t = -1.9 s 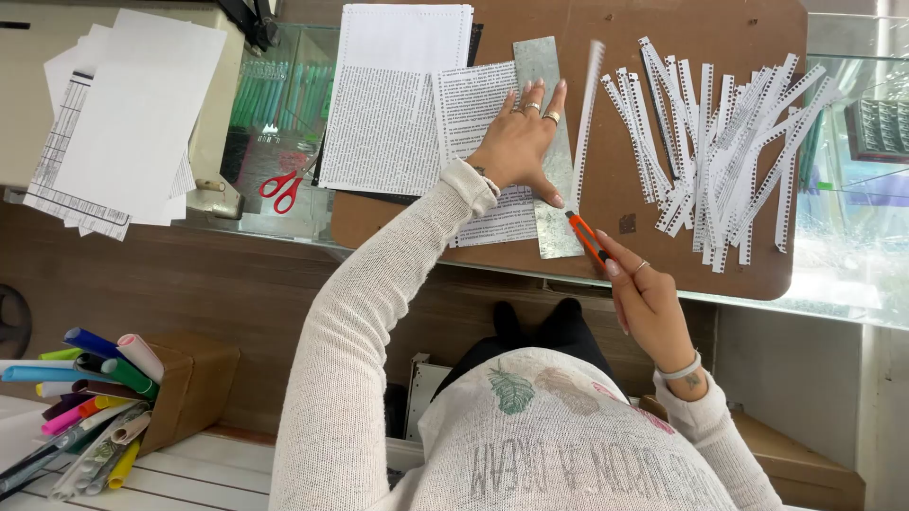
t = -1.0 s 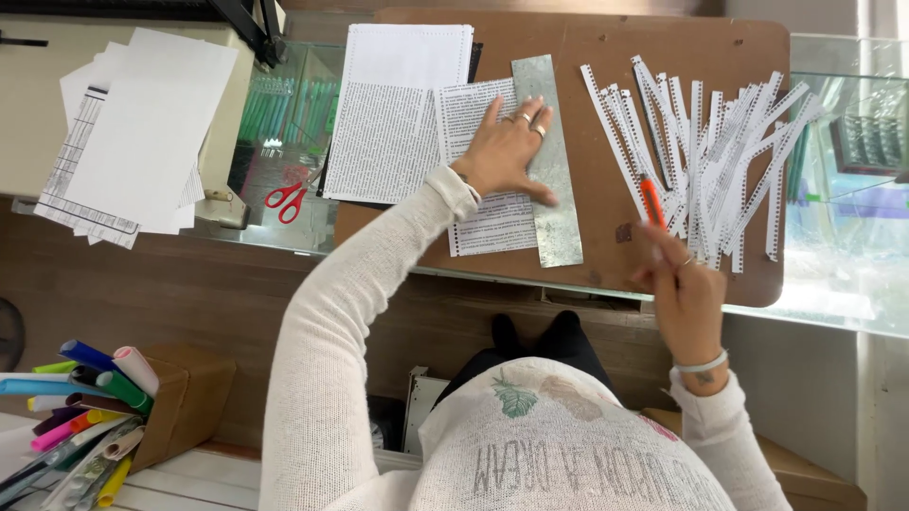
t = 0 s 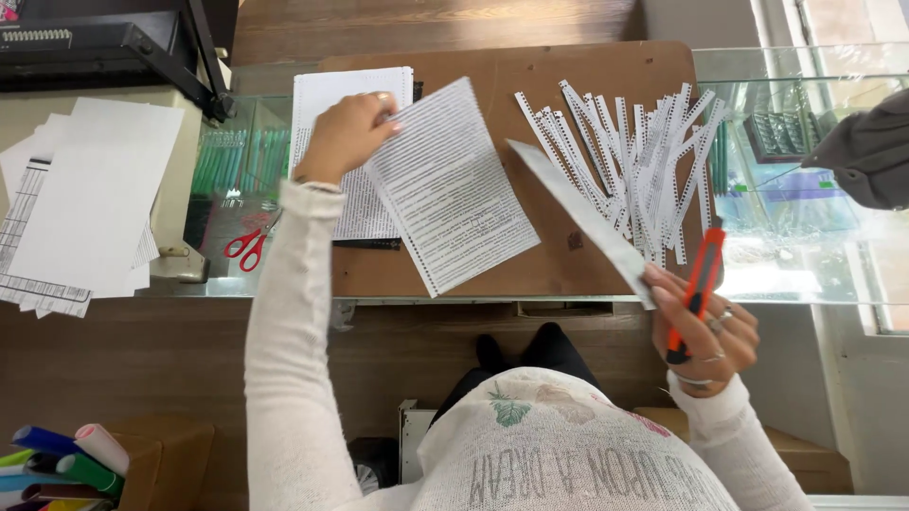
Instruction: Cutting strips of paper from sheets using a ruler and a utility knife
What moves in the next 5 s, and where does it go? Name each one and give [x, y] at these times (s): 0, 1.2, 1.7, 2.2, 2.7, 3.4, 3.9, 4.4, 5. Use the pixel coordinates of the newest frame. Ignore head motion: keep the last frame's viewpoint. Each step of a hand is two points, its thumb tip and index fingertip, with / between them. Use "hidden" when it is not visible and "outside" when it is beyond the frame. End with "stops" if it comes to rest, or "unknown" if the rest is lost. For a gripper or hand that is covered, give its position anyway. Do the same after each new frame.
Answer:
orange utility knife: [696, 291] [641, 262] [535, 269] [547, 269] [582, 285] stops
metal ruler: [589, 223] [565, 186] [511, 190] [516, 191] stops
fully printed paper sheet: [452, 186] [484, 191] stops
left hand: [399, 126]/[392, 129] [513, 253]/[546, 252] [502, 190]/[491, 165] [522, 188]/[508, 130] [526, 234]/[507, 126] [532, 227]/[520, 131] [533, 227]/[518, 129] [533, 229]/[518, 130] [529, 234]/[519, 130]
right hand: [649, 292]/[659, 296] [602, 266]/[601, 270] [530, 290]/[519, 280] [554, 281]/[528, 279] [553, 297]/[562, 294] [555, 297]/[560, 291] [554, 298]/[560, 290] [557, 300]/[559, 290] [558, 299]/[563, 282]

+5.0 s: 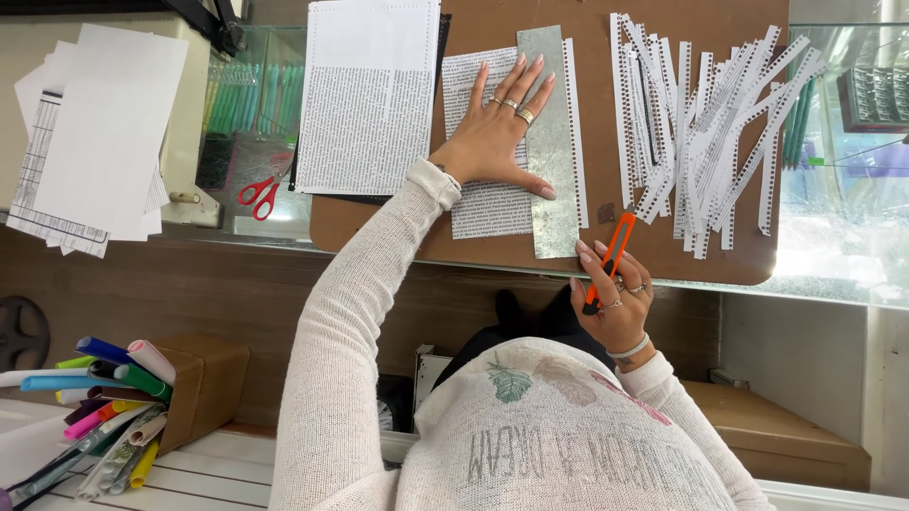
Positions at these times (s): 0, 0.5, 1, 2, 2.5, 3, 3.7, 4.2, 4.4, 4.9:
orange utility knife: [609, 260] [651, 192] [582, 60] [577, 83] [576, 136] [576, 187] [580, 239] [608, 230] [595, 219] [598, 219]
right hand: [577, 273]/[584, 257] [630, 230]/[621, 208] [583, 80]/[586, 48] [581, 106]/[573, 74] [583, 162]/[580, 128] [584, 219]/[582, 179] [586, 279]/[588, 236] [622, 266]/[621, 226] [608, 253]/[607, 217] [613, 251]/[610, 215]

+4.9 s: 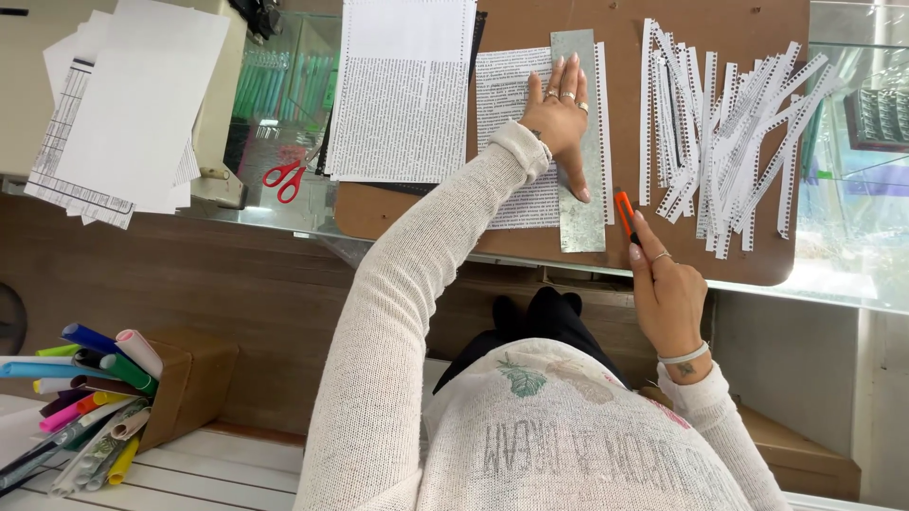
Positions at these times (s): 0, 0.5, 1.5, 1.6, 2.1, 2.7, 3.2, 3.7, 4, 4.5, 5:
orange utility knife: [626, 220] [622, 214] [614, 242] [628, 264] [733, 265] [759, 254] [762, 254] [762, 247] [781, 249] [767, 248] [694, 243]
metal ruler: [578, 141] [578, 141] [581, 164] [591, 184] [643, 178] [657, 178] [659, 174] [664, 168] [694, 186] [665, 163] [614, 163]
fully printed paper sheet: [540, 138] [540, 138] [533, 144] [534, 143] [537, 147] [537, 148] [541, 141] [545, 140] [553, 155] [511, 152] [145, 98]
perforated paper strip: [605, 133] [607, 146] [636, 131] stops
left hand: [584, 207]/[581, 72] [584, 206]/[580, 74] [515, 129]/[481, 37] [516, 128]/[482, 52] [526, 137]/[490, 38] [524, 140]/[495, 56] [526, 135]/[515, 26] [532, 128]/[528, 57] [524, 129]/[520, 98] [464, 127]/[479, 139] [63, 125]/[79, 142]
right hand: [640, 251]/[639, 216] [636, 247]/[635, 211] [580, 269]/[591, 245] [609, 273]/[605, 266] [695, 253]/[685, 257] [733, 267]/[709, 250] [727, 254]/[714, 253] [728, 247]/[716, 245] [737, 239]/[736, 241] [724, 241]/[721, 241] [665, 248]/[645, 250]

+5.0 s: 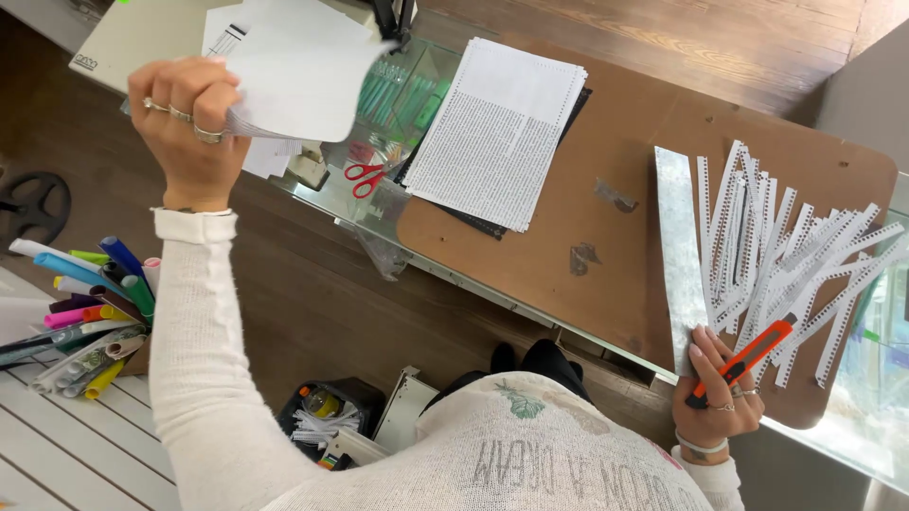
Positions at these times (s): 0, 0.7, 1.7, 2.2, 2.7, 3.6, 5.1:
orange utility knife: [741, 361] [706, 346] [701, 335] [705, 343] [738, 379] [699, 359] [718, 351]
metal ruler: [683, 260] [666, 255] [668, 248] [666, 251] [684, 270] [661, 263] [678, 250]
fully printed paper sheet: [301, 78] [262, 85] [266, 97] stops
partly printed perforated sheet: [496, 133] [496, 133] [496, 133] [496, 133] [496, 133] [496, 133] [515, 130]
left hand: [228, 80]/[237, 98] [199, 138]/[242, 140] [484, 156]/[437, 83] [480, 307]/[446, 300] [239, 228]/[242, 219] [420, 380]/[427, 377] [486, 178]/[437, 117]
right hand: [710, 355]/[691, 350] [676, 355]/[663, 336] [670, 347]/[661, 327] [677, 355]/[664, 335] [698, 391]/[688, 362] [660, 375]/[656, 352] [684, 349]/[676, 339]

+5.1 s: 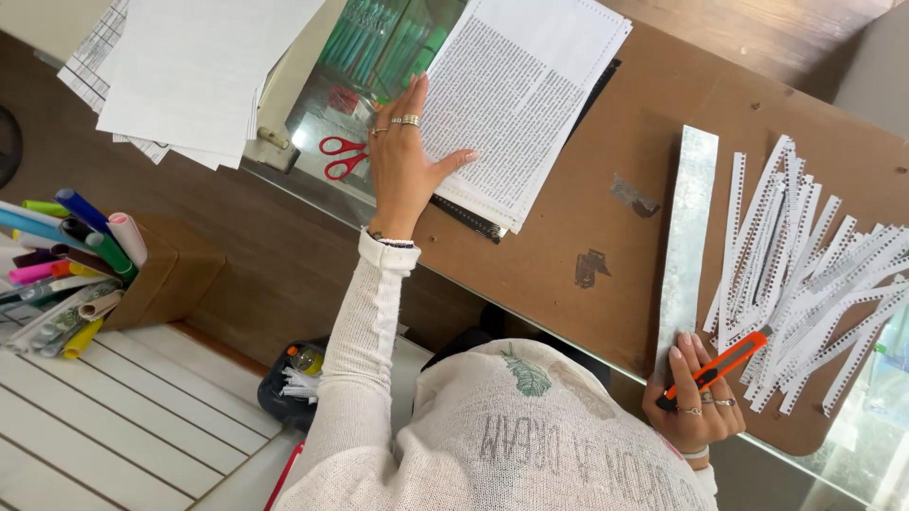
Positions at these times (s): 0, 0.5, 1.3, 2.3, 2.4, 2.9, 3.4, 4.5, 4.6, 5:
orange utility knife: [714, 368] [722, 369] [718, 349] [649, 328] [650, 327] [668, 353] [673, 348] stops
metal ruler: [686, 253] [692, 253] [687, 241] [639, 239] stops
partly printed perforated sheet: [513, 99] [511, 89] [562, 214] [575, 211] stops
left hand: [477, 153]/[421, 78] [434, 124]/[405, 83] [492, 131]/[475, 139] [637, 270]/[656, 169] [636, 268]/[656, 174] [626, 290]/[662, 177] stops
right hand: [679, 360]/[671, 351] [690, 356]/[684, 351] [675, 349]/[669, 337] [624, 358]/[612, 330] [620, 355]/[612, 329] [606, 353]/[630, 344] stops

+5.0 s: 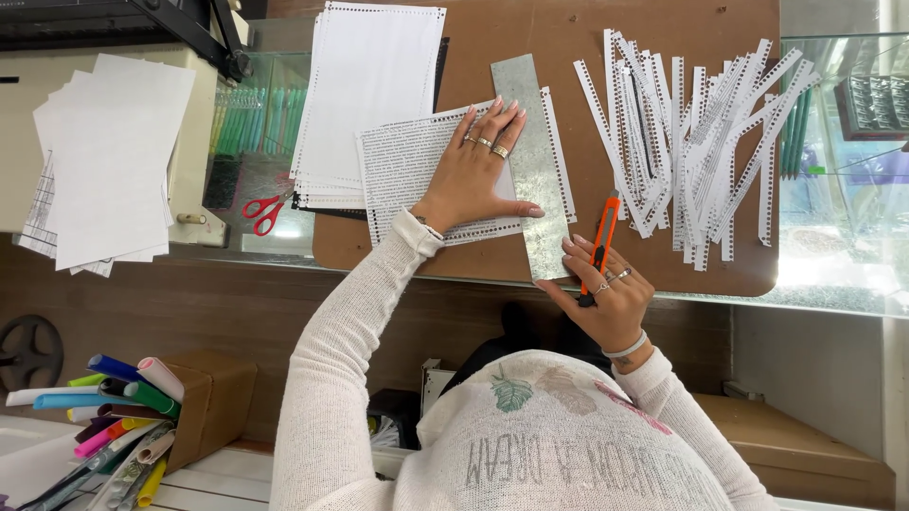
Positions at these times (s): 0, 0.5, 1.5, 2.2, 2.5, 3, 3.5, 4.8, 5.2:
orange utility knife: [599, 248] [598, 248] [599, 251] [566, 106] [560, 102] [558, 107] [560, 139] [584, 249] [591, 265]
right hand: [543, 276]/[563, 259] [542, 279]/[562, 260] [552, 284]/[563, 263] [565, 131]/[567, 98] [565, 126]/[564, 97] [557, 131]/[558, 101] [565, 162]/[562, 127] [597, 292]/[596, 247] [603, 306]/[602, 259]

